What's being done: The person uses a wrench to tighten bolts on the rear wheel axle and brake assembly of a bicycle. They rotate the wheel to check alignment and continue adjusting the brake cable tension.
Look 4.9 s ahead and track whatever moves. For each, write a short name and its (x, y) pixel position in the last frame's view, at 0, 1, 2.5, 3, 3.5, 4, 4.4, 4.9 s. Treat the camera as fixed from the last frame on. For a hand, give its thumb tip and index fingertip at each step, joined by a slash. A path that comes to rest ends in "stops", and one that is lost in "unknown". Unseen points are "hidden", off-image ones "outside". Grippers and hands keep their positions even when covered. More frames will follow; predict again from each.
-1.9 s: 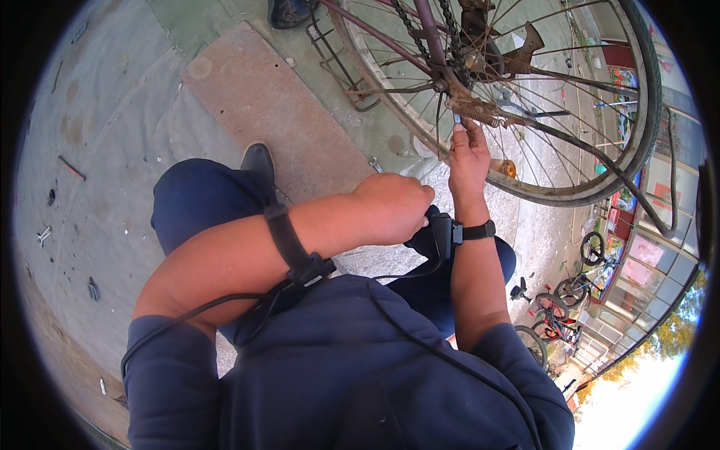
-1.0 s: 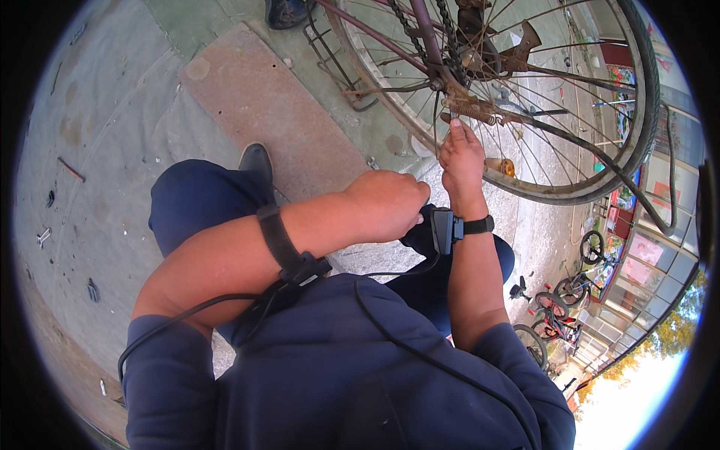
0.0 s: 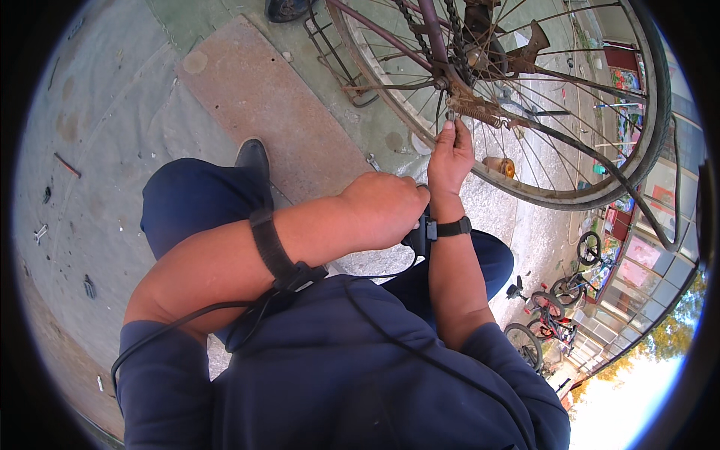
right hand: (446, 124)/(447, 119) (447, 117)/(435, 116) (455, 123)/(450, 120) (448, 124)/(448, 120) (443, 122)/(445, 118) (447, 120)/(439, 122) (457, 118)/(444, 123) (458, 130)/(448, 134)

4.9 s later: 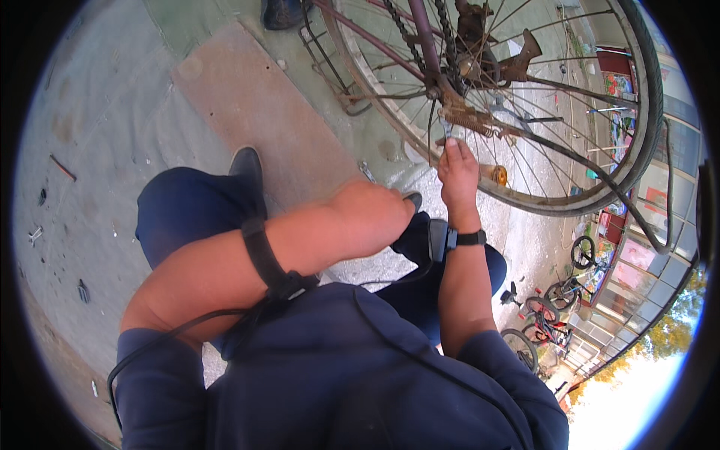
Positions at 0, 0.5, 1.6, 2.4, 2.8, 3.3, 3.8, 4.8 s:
right hand: (450, 139)/(440, 142) (443, 137)/(436, 136) (436, 130)/(433, 128) (453, 130)/(440, 135) (443, 132)/(442, 130) (440, 131)/(437, 129) (436, 129)/(428, 131) (451, 131)/(438, 134)

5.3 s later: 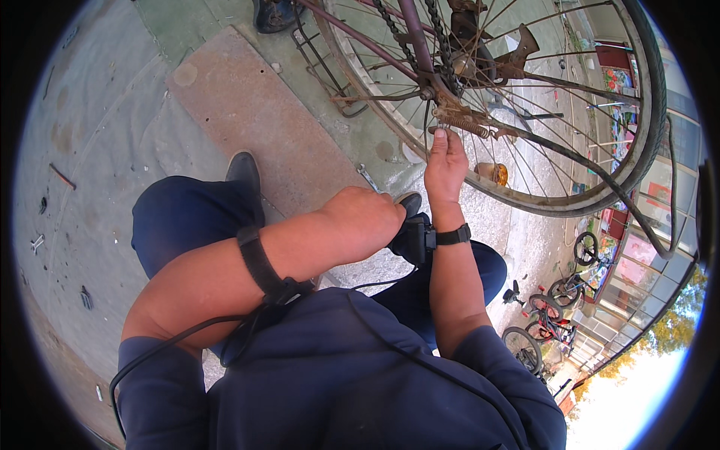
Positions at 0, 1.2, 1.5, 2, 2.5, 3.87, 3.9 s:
right hand: (439, 132)/(435, 129) (428, 128)/(419, 131) (438, 129)/(426, 136) (453, 128)/(438, 138) (441, 133)/(435, 133) (432, 128)/(421, 133) (432, 128)/(422, 134)

